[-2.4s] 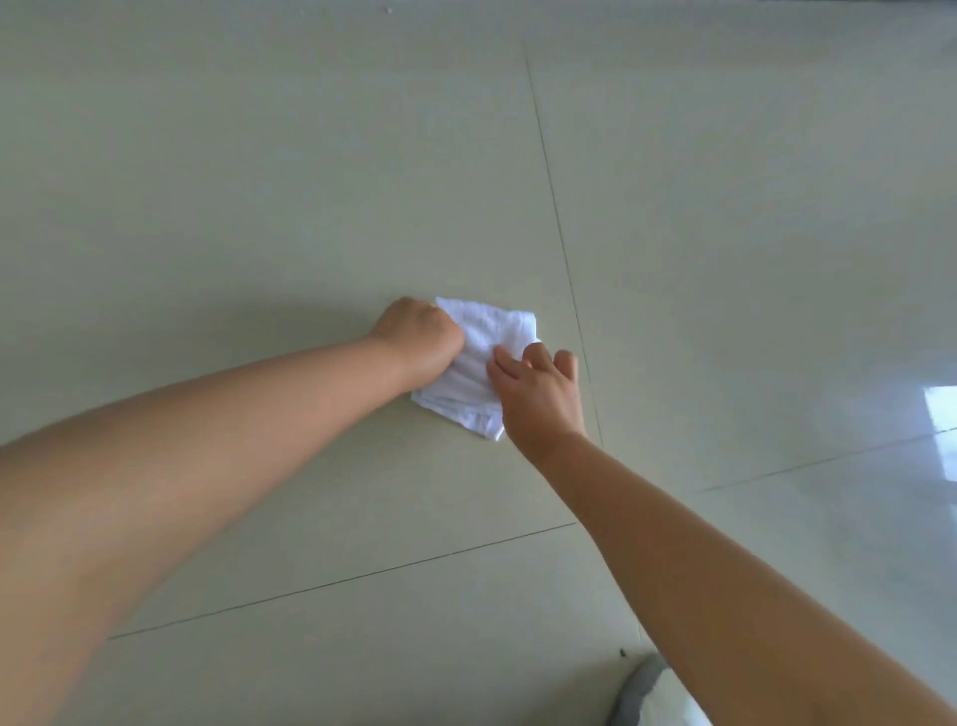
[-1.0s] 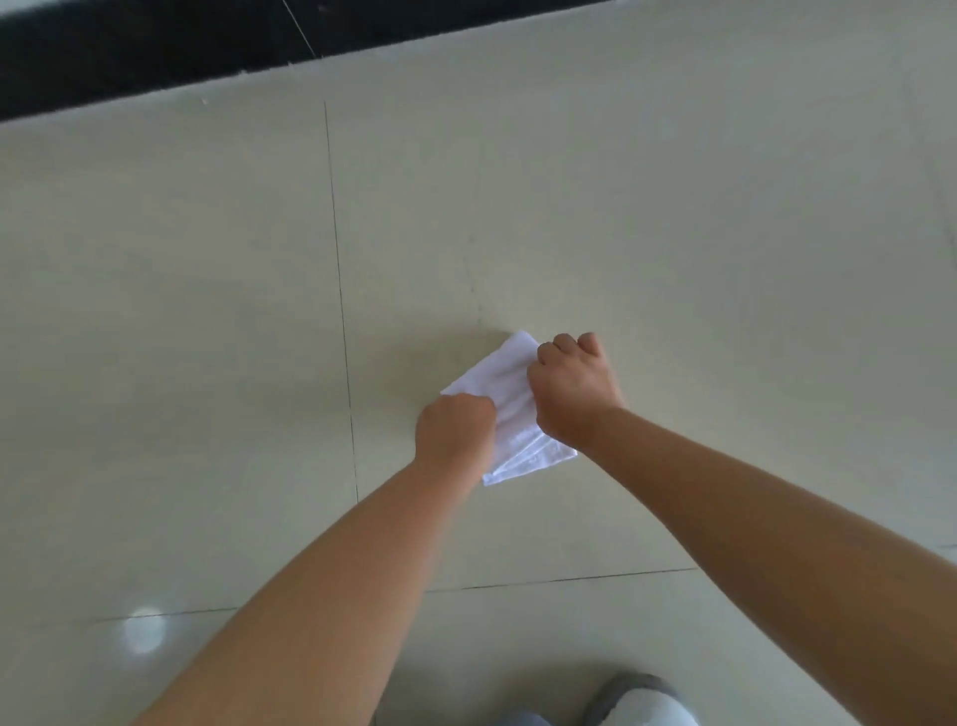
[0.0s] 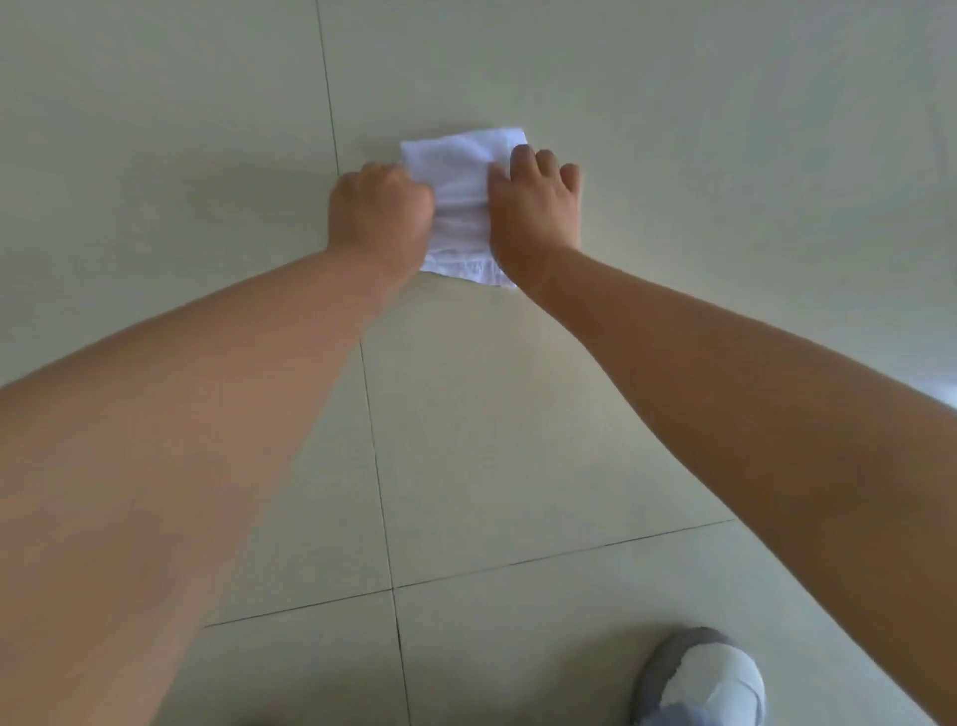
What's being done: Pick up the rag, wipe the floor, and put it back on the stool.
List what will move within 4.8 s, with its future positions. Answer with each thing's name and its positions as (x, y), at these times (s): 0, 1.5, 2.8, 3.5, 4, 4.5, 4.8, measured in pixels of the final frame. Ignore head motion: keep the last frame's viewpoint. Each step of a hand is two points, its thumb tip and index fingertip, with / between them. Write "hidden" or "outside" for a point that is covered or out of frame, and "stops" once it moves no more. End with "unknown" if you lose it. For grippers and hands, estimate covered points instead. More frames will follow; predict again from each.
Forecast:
white folded rag: (464, 207) (563, 144) (488, 174) (192, 287) (549, 238) (637, 387) (520, 405)
left hand: (386, 211)/(393, 205) (512, 146)/(491, 191) (420, 185)/(446, 206) (134, 383)/(144, 374) (469, 347)/(488, 315) (589, 398)/(566, 416) (478, 421)/(447, 436)
right hand: (525, 196)/(505, 172) (616, 170)/(596, 172) (516, 132)/(513, 144) (261, 288)/(224, 246) (587, 212)/(569, 201) (690, 411)/(657, 377) (598, 421)/(553, 406)

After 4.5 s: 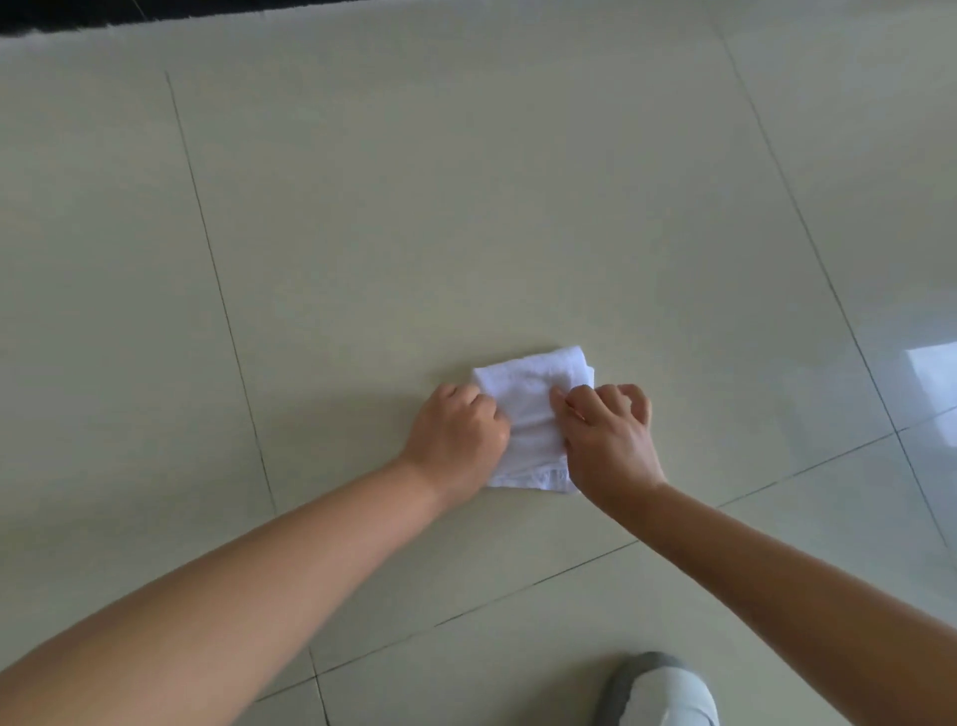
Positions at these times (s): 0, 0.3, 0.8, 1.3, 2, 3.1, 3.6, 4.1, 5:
white folded rag: (532, 419) (416, 458) (549, 489) (594, 344) (473, 449) (657, 369) (660, 257) (484, 297) (491, 116)
left hand: (480, 440)/(466, 460) (371, 483)/(347, 504) (490, 538)/(480, 543) (529, 388)/(523, 390) (439, 408)/(451, 399) (642, 384)/(626, 378) (653, 334)/(649, 301) (453, 298)/(448, 304) (434, 148)/(436, 162)
right hand: (588, 433)/(559, 404) (493, 461)/(459, 452) (614, 498)/(583, 466) (630, 336)/(620, 312) (513, 519)/(502, 477) (729, 423)/(710, 380) (718, 301)/(698, 279) (535, 295)/(512, 296) (520, 80)/(497, 83)

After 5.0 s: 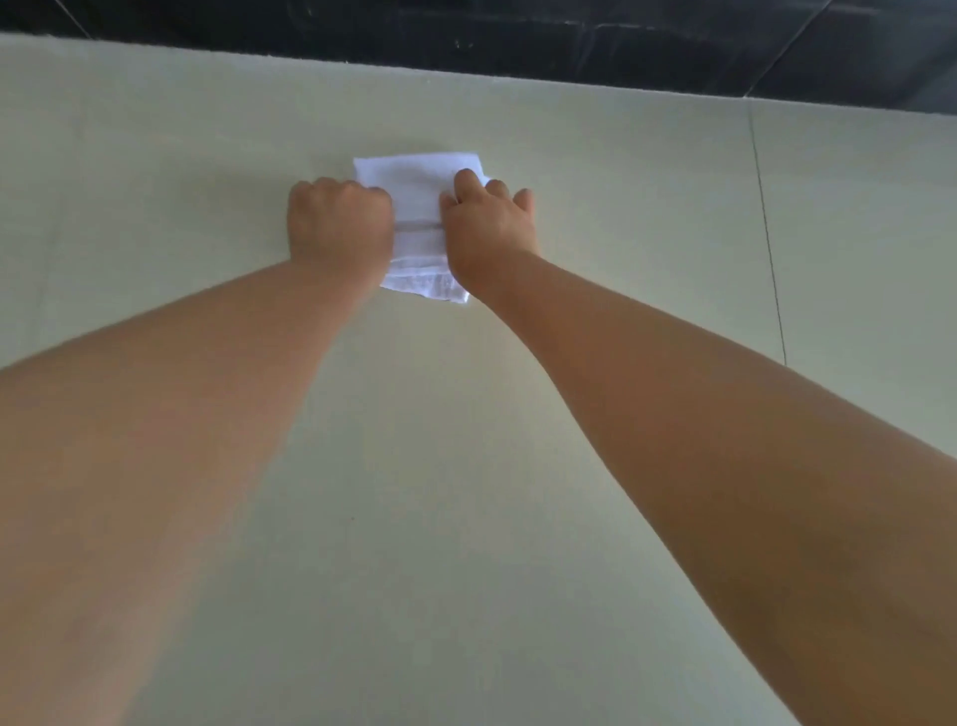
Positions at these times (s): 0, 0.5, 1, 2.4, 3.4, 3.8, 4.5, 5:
white folded rag: (420, 225) (414, 395) (679, 489) (930, 579) (668, 653) (665, 641) outside outside
left hand: (327, 250)/(341, 260) (363, 406)/(362, 430) (617, 548)/(625, 520) (891, 607)/(875, 588) (633, 629)/(618, 601) (633, 615)/(612, 581) outside outside
right hand: (461, 194)/(448, 187) (471, 481)/(449, 422) (723, 578)/(697, 490) outside/(937, 545) (723, 667)/(690, 569) (735, 676)/(695, 607) outside outside

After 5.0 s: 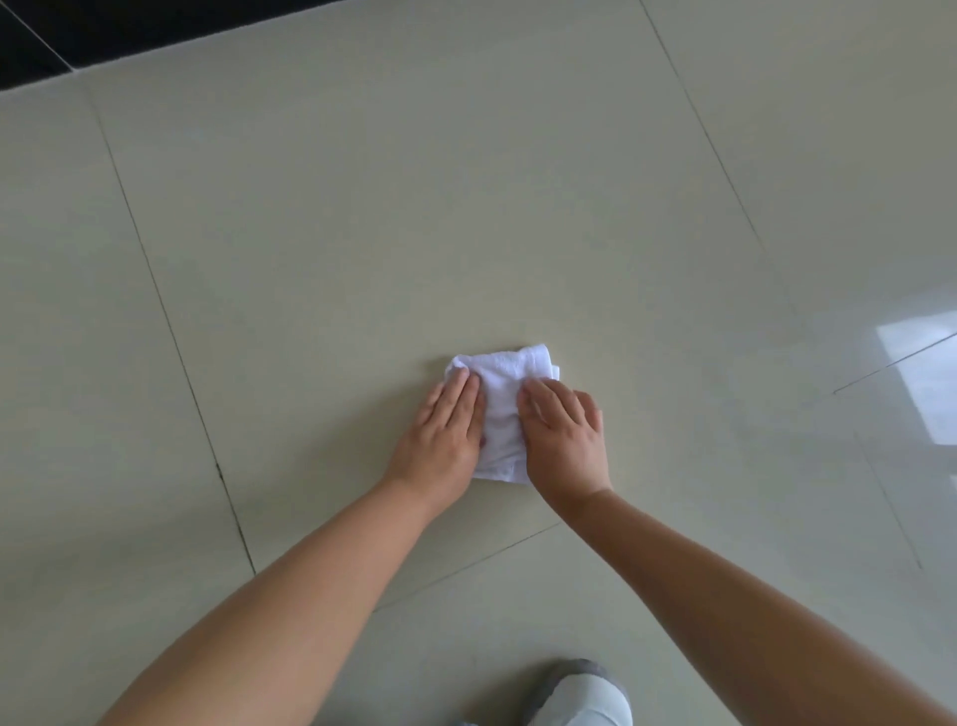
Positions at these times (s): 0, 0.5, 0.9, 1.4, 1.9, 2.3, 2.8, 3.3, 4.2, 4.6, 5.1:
white folded rag: (502, 412) (494, 306) (490, 308) (353, 382) (369, 259) (595, 324) (582, 360) (538, 340) (338, 390) (477, 440) (669, 305)
left hand: (459, 433)/(446, 424) (470, 292)/(478, 249) (445, 311)/(435, 343) (305, 411)/(312, 420) (357, 267)/(339, 222) (579, 318)/(589, 271) (537, 348)/(523, 380) (504, 334)/(494, 359) (268, 470)/(283, 446) (427, 452)/(421, 474) (648, 274)/(647, 273)
right hand: (534, 412)/(526, 383) (520, 301)/(515, 302) (514, 352)/(511, 320) (375, 394)/(375, 392) (400, 292)/(396, 270) (615, 351)/(609, 364) (599, 404)/(588, 398) (562, 365)/(552, 369) (358, 424)/(346, 416) (510, 453)/(491, 444) (688, 341)/(666, 316)

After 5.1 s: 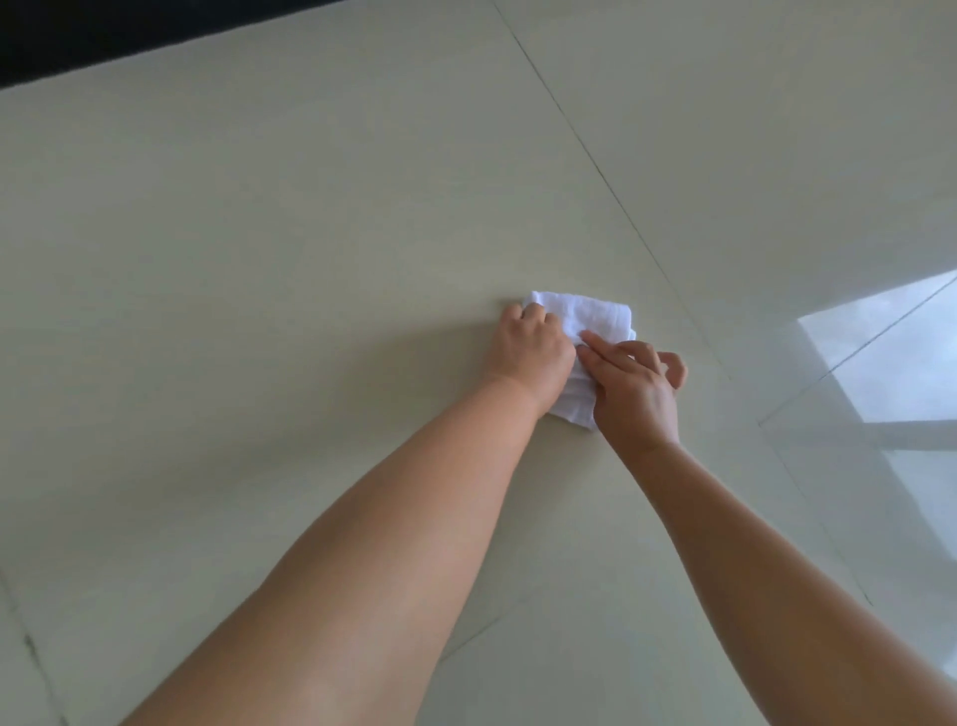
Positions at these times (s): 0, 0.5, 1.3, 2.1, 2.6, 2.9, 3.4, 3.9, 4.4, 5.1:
white folded rag: (580, 353) (320, 238) (678, 314) (495, 503) (500, 499) (500, 503) (488, 495) (495, 502) (491, 500) (74, 701)
left hand: (551, 326)/(553, 320) (260, 237)/(265, 246) (648, 340)/(652, 317) (340, 595)/(359, 573) unknown
right hand: (606, 388)/(581, 363) (339, 247)/(329, 212) (705, 339)/(687, 300) (503, 580)/(504, 562) (481, 577)/(500, 572) (518, 577)/(517, 579) (472, 600)/(477, 607) (460, 578)/(490, 561) (502, 577)/(496, 568) outside

